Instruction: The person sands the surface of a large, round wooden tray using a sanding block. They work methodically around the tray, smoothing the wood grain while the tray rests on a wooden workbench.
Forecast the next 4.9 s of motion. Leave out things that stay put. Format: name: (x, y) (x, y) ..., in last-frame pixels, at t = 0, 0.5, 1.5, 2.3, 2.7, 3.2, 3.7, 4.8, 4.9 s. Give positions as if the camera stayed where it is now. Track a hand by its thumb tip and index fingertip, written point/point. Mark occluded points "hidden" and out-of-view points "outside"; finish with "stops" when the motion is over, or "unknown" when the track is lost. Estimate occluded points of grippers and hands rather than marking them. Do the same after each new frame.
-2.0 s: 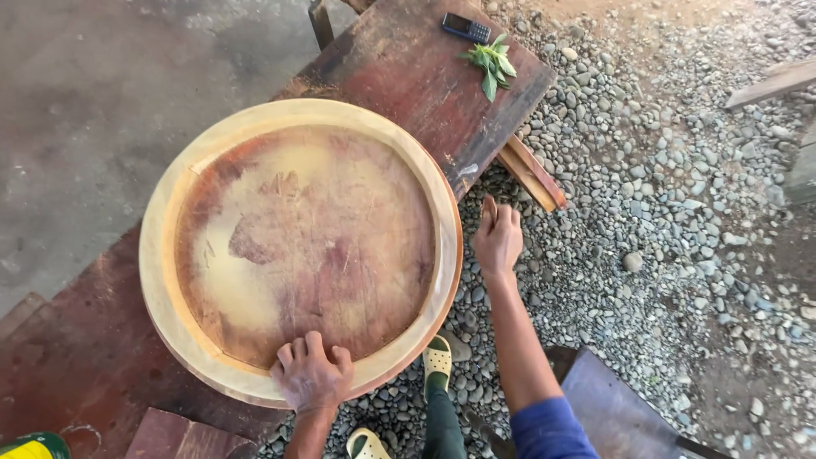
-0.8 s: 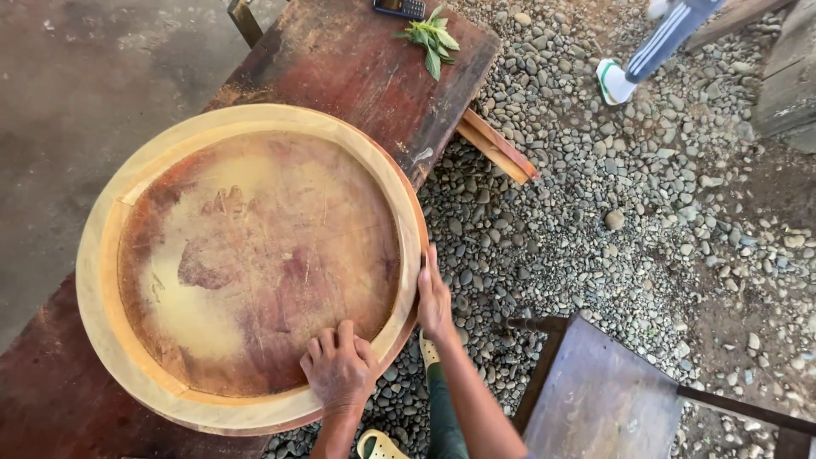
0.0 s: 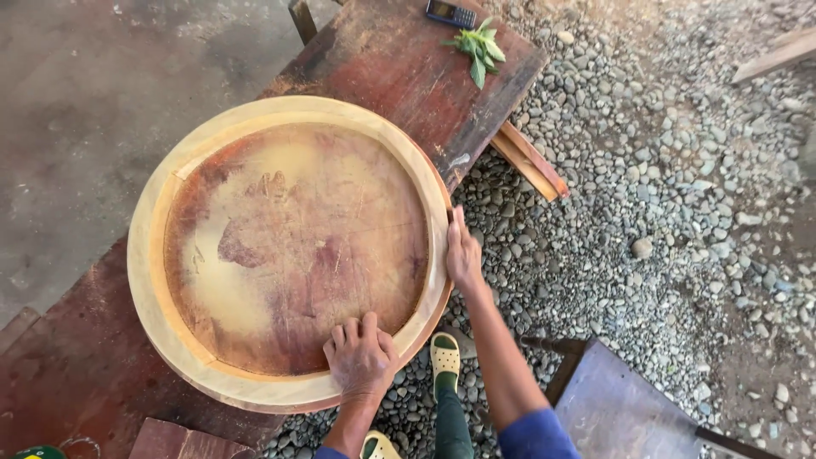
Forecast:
small reddish-brown sanding pad: (451, 218) (449, 209) (460, 228) (454, 208) (463, 255) (449, 298) (430, 331) (455, 300) (458, 279)
left hand: (378, 332)/(375, 323) (379, 332)/(375, 327) (397, 332)/(377, 329) (396, 328)/(377, 323) (398, 325)/(378, 323) (394, 324)/(375, 328) stops
right hand: (456, 227)/(460, 212) (453, 218)/(450, 211) (464, 235)/(463, 216) (462, 218)/(453, 211) (465, 264)/(466, 243) (448, 304)/(456, 280) (434, 334)/(439, 307) (444, 297)/(451, 292) (451, 276)/(456, 269)

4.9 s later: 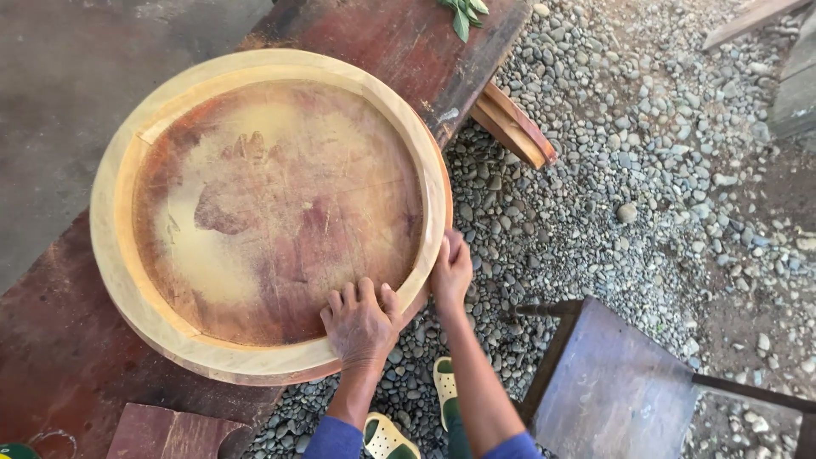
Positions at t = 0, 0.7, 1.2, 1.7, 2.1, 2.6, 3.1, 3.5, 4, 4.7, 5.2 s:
small reddish-brown sanding pad: (453, 244) (459, 216) (461, 206) (428, 305) (430, 311) (431, 307) (444, 287) (452, 185) (444, 162) (452, 205) (447, 211)
left hand: (385, 287)/(371, 297) (387, 289)/(372, 298) (386, 292)/(370, 299) (425, 344)/(426, 307) (422, 316)/(420, 286) (433, 310)/(428, 281) (439, 293)/(437, 258) (459, 206)/(445, 175) (450, 174)/(434, 149) (452, 216)/(443, 184) (453, 230)/(436, 202)
right hand: (446, 240)/(450, 235) (453, 215)/(448, 212) (454, 209)/(454, 205) (436, 310)/(427, 305) (449, 279)/(441, 269) (440, 270)/(429, 259) (444, 265)/(432, 265) (446, 267)/(433, 264) (446, 266)/(432, 266) (445, 271)/(433, 269) (443, 274)/(436, 266)

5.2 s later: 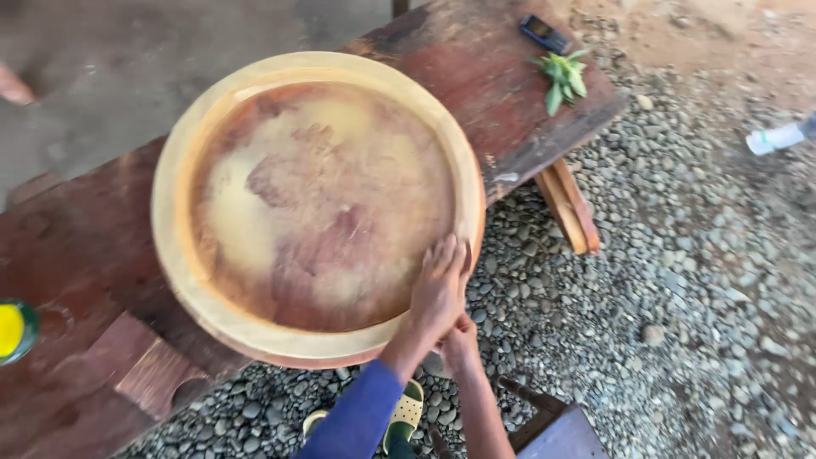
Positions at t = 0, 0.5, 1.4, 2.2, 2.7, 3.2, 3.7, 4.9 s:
small reddish-brown sanding pad: (464, 259) (450, 283) hidden (449, 290) (450, 290) (451, 311) (459, 308) (476, 246)
left hand: (463, 279)/(457, 247) (444, 308)/(441, 281) (346, 355)/(355, 330) (440, 299)/(451, 271) (445, 302)/(451, 272) (442, 318)/(450, 285) (455, 314)/(459, 288) (475, 251)/(473, 219)
right hand: (438, 313)/(434, 303) (449, 308)/(439, 302) (450, 306)/(438, 297) (441, 310)/(434, 299) (439, 311)/(429, 305) (432, 314)/(429, 303) (474, 282)/(455, 288) (478, 258)/(460, 254)

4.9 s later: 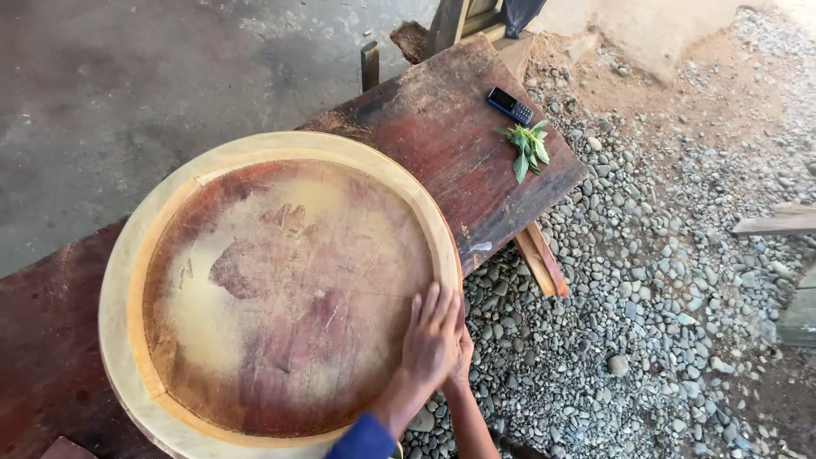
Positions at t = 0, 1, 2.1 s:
small reddish-brown sanding pad: (456, 314) (462, 260) (449, 233)
left hand: (456, 318)/(453, 285) (466, 265)/(456, 234) (452, 244)/(438, 219)

